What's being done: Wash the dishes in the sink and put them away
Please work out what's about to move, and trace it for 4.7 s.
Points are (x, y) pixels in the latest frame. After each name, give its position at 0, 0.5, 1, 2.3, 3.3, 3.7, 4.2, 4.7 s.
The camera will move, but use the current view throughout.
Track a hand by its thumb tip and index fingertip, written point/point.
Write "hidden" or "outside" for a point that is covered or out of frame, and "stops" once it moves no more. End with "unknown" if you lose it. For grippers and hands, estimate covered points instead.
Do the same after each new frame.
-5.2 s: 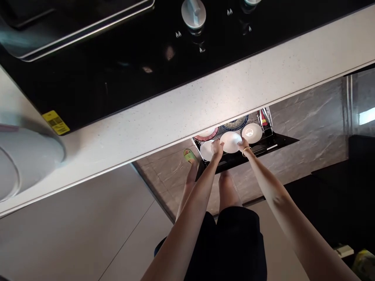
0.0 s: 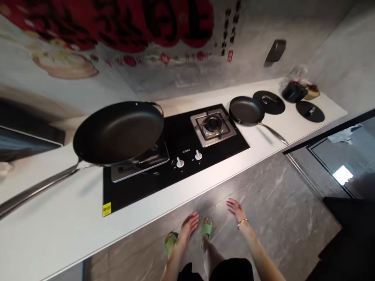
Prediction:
small black frying pan: (246, 111) (246, 111) (246, 108) (206, 112) (211, 106) stops
large black pan lid: (269, 102) (269, 102) (269, 102) (269, 102) (266, 105) (280, 103) (287, 128) outside
smaller black pan lid: (310, 111) (310, 111) (310, 111) (310, 111) (321, 104) (326, 101) (338, 71) outside
left hand: (195, 215)/(197, 213) (230, 173)/(231, 173) (267, 129)/(267, 133) (244, 116)/(242, 117) (270, 101)/(265, 102) (287, 103)/(284, 106) (303, 127)/(301, 136) outside
right hand: (230, 202)/(229, 200) (270, 131)/(273, 125) (259, 129)/(264, 131) (248, 109)/(244, 109) unknown

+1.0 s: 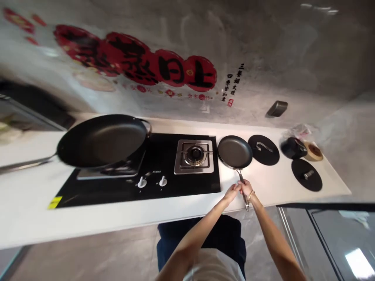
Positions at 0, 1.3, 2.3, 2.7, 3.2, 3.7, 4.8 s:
small black frying pan: (235, 152) (192, 145) (198, 142) (198, 142) (198, 142) (198, 142) hidden
large black pan lid: (264, 150) (264, 150) (262, 152) (273, 158) (244, 204) hidden hidden
smaller black pan lid: (306, 175) (306, 175) (319, 175) (324, 174) (314, 161) outside hidden
left hand: (242, 185)/(242, 190) (224, 162)/(225, 161) (267, 151)/(261, 149) (278, 161)/(274, 163) (257, 212)/(253, 222) unknown
right hand: (237, 181)/(241, 185) (233, 156)/(230, 153) unknown

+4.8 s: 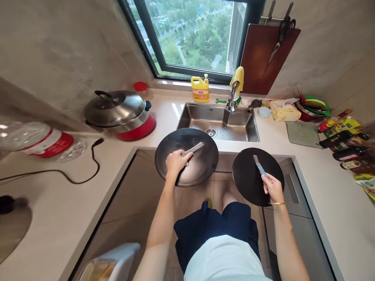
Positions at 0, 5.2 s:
large black pan lid: (186, 157) (208, 117)
smaller black pan lid: (258, 176) (218, 109)
left hand: (192, 153)/(187, 158) (217, 125)/(214, 122)

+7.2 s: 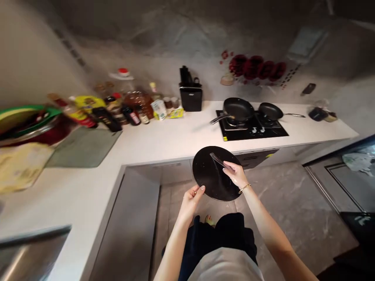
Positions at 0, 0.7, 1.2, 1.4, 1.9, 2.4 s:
smaller black pan lid: (218, 173) (273, 120) (272, 107) (271, 107) (270, 107) (277, 102)
left hand: (208, 186)/(212, 185) (252, 130)/(251, 130) (270, 116)/(265, 113) (270, 115)/(266, 113) (268, 117)/(263, 114) (265, 119)/(263, 114)
right hand: (221, 169)/(221, 163) (276, 120)/(277, 118) (272, 108)/(271, 107) (270, 107)/(269, 106) (268, 108)/(266, 108) (261, 110)/(257, 110)

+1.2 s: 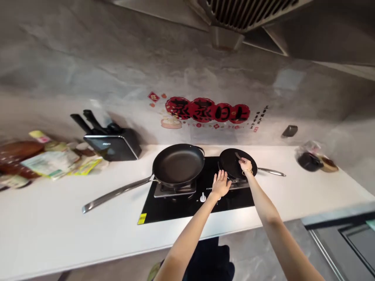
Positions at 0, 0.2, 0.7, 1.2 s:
left hand: (230, 180)/(227, 172) (234, 177)/(230, 170) (232, 177)/(227, 170) (214, 194)/(213, 181)
right hand: (240, 161)/(241, 158) (239, 159)/(240, 156) (236, 160)/(237, 157) (207, 177)/(204, 175)

